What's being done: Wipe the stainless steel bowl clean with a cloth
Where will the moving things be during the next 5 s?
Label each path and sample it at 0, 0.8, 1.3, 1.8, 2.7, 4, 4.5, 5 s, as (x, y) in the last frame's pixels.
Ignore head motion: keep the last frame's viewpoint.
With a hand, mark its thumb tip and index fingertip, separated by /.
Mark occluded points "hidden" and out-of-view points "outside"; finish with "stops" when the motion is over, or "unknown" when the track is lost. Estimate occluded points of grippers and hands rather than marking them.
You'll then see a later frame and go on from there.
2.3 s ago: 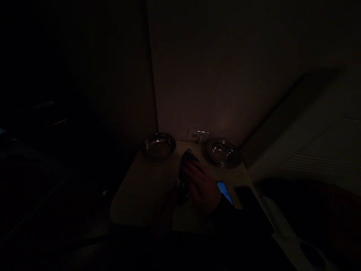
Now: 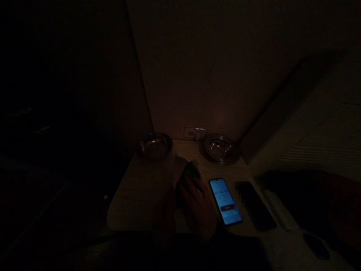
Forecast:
small stainless steel bowl: (179, 179) (185, 184) (181, 189) (183, 186) (180, 186) (182, 187) stops
dark blue cloth: (190, 175) (195, 164) (189, 170) (189, 160) (189, 163) (192, 173) (192, 165) (189, 172)
left hand: (173, 191)/(172, 185) (179, 195)/(178, 188) (176, 194)/(175, 186) (177, 194)/(176, 186) (171, 196)/(170, 188) (173, 198)/(175, 191) (175, 198)/(178, 192) (172, 199)/(176, 193)
right hand: (188, 196)/(180, 182) (194, 186)/(185, 175) (185, 187)/(177, 174) (186, 185)/(178, 173) (192, 171)/(185, 161) (192, 194)/(183, 183) (190, 191)/(182, 181) (185, 194)/(176, 186)

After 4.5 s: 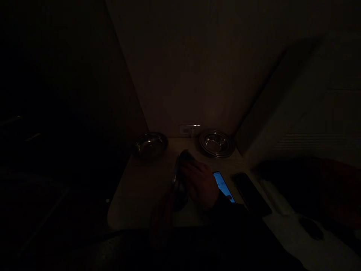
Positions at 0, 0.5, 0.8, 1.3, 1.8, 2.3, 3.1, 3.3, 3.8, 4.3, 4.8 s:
small stainless steel bowl: (179, 184) (178, 186) (176, 185) (174, 185) (173, 185) (171, 183) (174, 183) (176, 183) (177, 184) (174, 185) (173, 186)
dark blue cloth: (186, 161) (183, 168) (182, 166) (179, 164) (187, 172) (188, 181) (183, 167) (181, 160) (181, 162) (180, 167) (179, 169)
left hand: (172, 194)/(175, 189) (169, 196)/(173, 190) (169, 189)/(172, 185) (167, 191)/(167, 185) (160, 194)/(163, 188) (158, 190)/(161, 184) (170, 191)/(173, 188) (172, 192)/(172, 189) (174, 192)/(177, 192) (174, 191)/(175, 186) (174, 192)/(177, 186)
right hand: (185, 186)/(177, 177) (180, 189)/(171, 183) (179, 187)/(170, 181) (179, 182)/(171, 173) (192, 174)/(187, 166) (196, 180)/(191, 174) (182, 184)/(173, 175) (182, 180)/(174, 172) (179, 183)/(170, 175) (176, 186)/(167, 177) (177, 186)/(168, 178)

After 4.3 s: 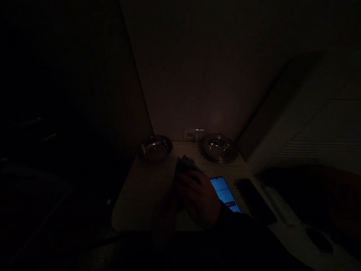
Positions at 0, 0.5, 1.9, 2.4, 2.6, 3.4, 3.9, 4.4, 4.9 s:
dark blue cloth: (185, 168) (183, 170) (185, 172) (184, 171) (187, 166) (187, 162) (182, 167) (189, 173) (196, 183)
left hand: (178, 192)/(179, 187) (178, 193)/(180, 187) (167, 196)/(167, 192) (172, 197)/(177, 195) (173, 197)/(176, 194) (177, 195)/(179, 192) (172, 197)/(175, 195) (164, 198)/(166, 192) (166, 196)/(164, 191)
right hand: (181, 187)/(173, 178) (182, 187)/(173, 178) (191, 187)/(182, 178) (185, 188)/(176, 179) (191, 183)/(182, 175) (184, 184)/(176, 178) (177, 186)/(169, 180) (194, 171)/(188, 165) (205, 173)/(198, 170)

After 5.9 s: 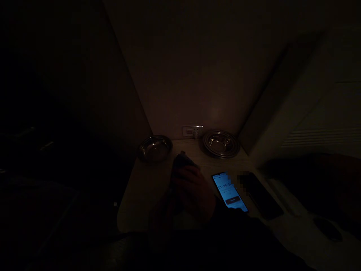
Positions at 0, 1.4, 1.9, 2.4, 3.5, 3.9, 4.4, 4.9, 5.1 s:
small stainless steel bowl: (177, 187) (177, 188) (183, 182) (182, 183) (184, 185) stops
dark blue cloth: (182, 165) (187, 173) (199, 181) (188, 164) (190, 169) (193, 164) (193, 167) (192, 173) (191, 168)
left hand: (175, 196)/(175, 189) (173, 190)/(173, 185) (175, 191)/(177, 187) (176, 195)/(179, 190) (179, 194)/(182, 190) (182, 193)/(183, 190) (184, 196)/(186, 193) (179, 195)/(181, 192) (179, 196)/(182, 192)
right hand: (178, 182)/(171, 176) (193, 166)/(188, 162) (205, 181)/(200, 173) (189, 180)/(179, 172) (191, 183)/(183, 177) (192, 180)/(185, 174) (191, 176)/(186, 174) stops

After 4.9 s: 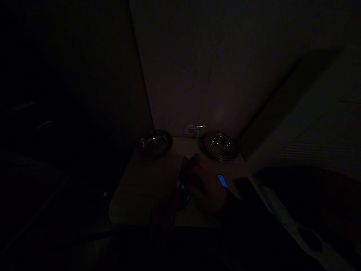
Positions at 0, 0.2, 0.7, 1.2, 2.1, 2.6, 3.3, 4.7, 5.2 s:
dark blue cloth: (193, 170) (192, 166) (192, 170) (196, 171) (187, 164) (188, 167) (191, 169) (194, 162) (190, 166)
left hand: (177, 191)/(178, 188) (177, 192)/(179, 189) (177, 193)/(179, 190) (174, 194)/(175, 193) (174, 190)/(173, 185) (173, 194)/(175, 194) (171, 188)/(170, 182) (174, 192)/(175, 189) (177, 191)/(177, 184)
right hand: (189, 176)/(186, 173) (189, 175)/(186, 173) (190, 177)/(185, 174) (196, 168)/(194, 164) (178, 179)/(174, 177) (185, 169)/(181, 167) (189, 183)/(184, 175) (188, 173)/(182, 168) (182, 173)/(177, 169)

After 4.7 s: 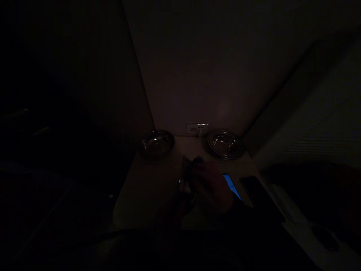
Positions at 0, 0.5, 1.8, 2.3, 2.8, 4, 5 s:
small stainless steel bowl: (186, 184) (185, 189) (184, 193) (183, 187) (184, 187) (183, 188) (178, 189)
dark blue cloth: (196, 168) (192, 173) (191, 170) (192, 174) (194, 175) (188, 168) (189, 179)
right hand: (191, 180)/(184, 176) (184, 180)/(179, 177) (187, 179)/(180, 173) (192, 195)/(185, 189) (193, 195)/(185, 188) (182, 179)/(178, 176) (188, 189)/(184, 180)

